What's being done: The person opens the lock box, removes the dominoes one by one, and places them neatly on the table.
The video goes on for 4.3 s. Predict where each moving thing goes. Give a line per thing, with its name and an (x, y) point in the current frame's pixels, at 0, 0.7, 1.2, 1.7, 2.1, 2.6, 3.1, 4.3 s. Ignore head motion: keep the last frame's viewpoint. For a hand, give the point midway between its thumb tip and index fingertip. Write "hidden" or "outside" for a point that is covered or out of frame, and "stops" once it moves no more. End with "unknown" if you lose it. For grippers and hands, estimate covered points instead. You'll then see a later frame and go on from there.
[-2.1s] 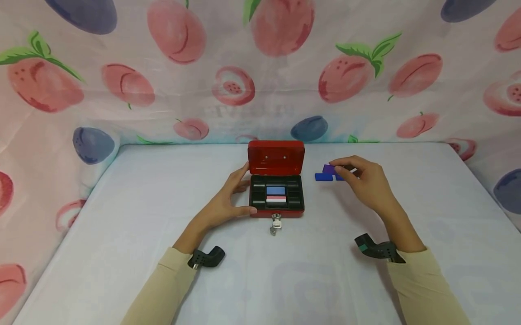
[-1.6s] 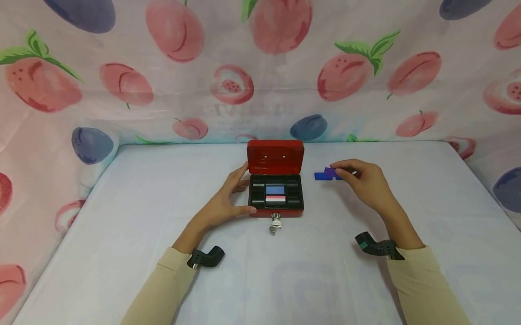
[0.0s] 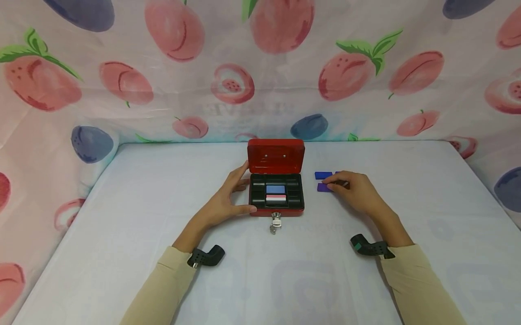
right hand: (328, 185) (328, 187) (329, 187) (328, 187) (329, 187) (329, 187) (328, 186) (288, 183)

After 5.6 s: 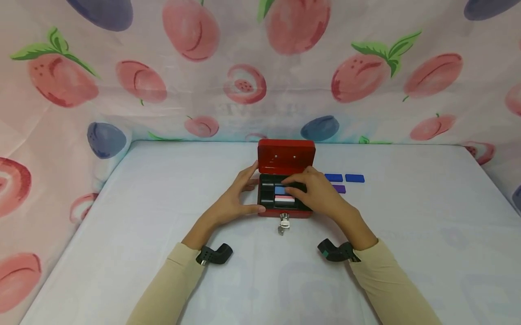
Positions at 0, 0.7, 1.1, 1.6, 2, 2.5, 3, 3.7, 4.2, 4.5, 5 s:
light blue domino: (282, 190) (281, 192) (282, 191) (281, 192) (281, 192) (283, 191) (289, 187) (327, 178) (342, 178) (352, 177) (357, 179)
right hand: (286, 188) (286, 188) (286, 187) (285, 191) (285, 194) (286, 192) (292, 186) (330, 177) (346, 176) (356, 175) (362, 177)

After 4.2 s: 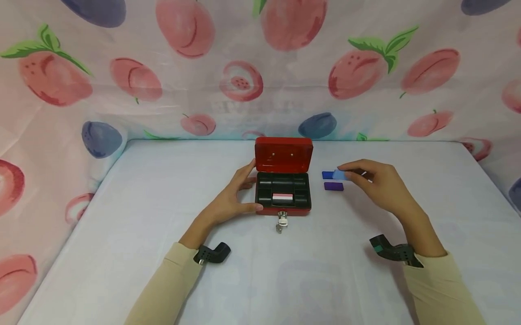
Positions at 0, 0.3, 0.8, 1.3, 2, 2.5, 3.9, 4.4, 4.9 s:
light blue domino: (339, 175) (349, 175) (354, 176) (357, 182) (354, 188) stops
right hand: (344, 173) (353, 172) (359, 174) (361, 180) stops

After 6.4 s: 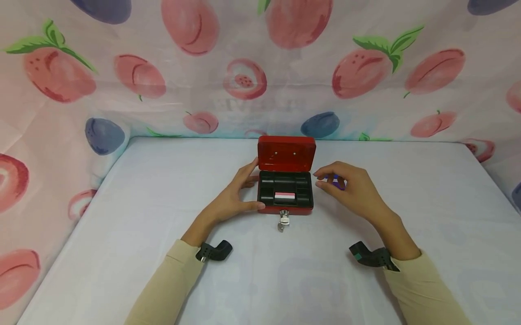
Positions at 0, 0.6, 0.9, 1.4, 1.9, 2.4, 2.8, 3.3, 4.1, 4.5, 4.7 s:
right hand: (318, 183) (294, 191) (288, 196) (288, 198) (287, 199) (287, 199) (287, 199) (287, 198) (289, 195) (292, 192) (295, 190)

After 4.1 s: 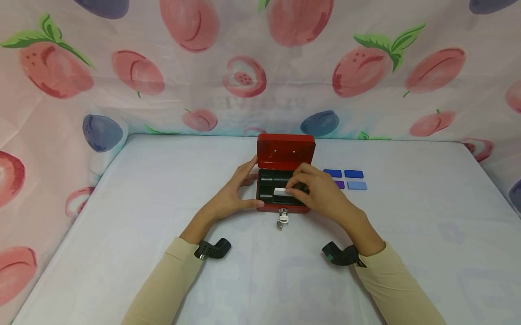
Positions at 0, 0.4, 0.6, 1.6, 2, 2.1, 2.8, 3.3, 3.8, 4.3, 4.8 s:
white domino: (282, 191) (284, 189) (287, 187) (291, 184) (292, 186) (292, 186) (305, 178) (325, 178) (333, 190) (335, 194) (335, 198)
right hand: (289, 194) (292, 190) (295, 189) (298, 187) (297, 187) (297, 187) (310, 181) (332, 180) (341, 191) (345, 194) (344, 196)

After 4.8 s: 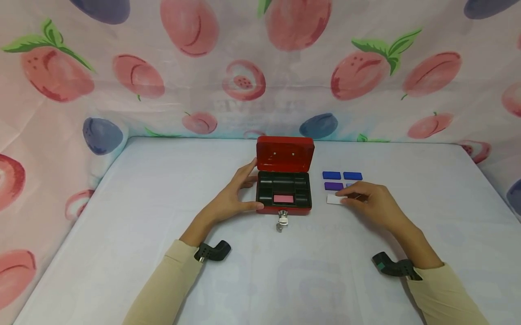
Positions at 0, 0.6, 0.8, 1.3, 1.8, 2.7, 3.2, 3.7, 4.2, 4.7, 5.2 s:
right hand: (343, 198) (341, 198) (341, 198) (340, 199) (340, 199) (340, 199) (342, 197) (333, 195) (312, 192) (289, 200) (280, 202)

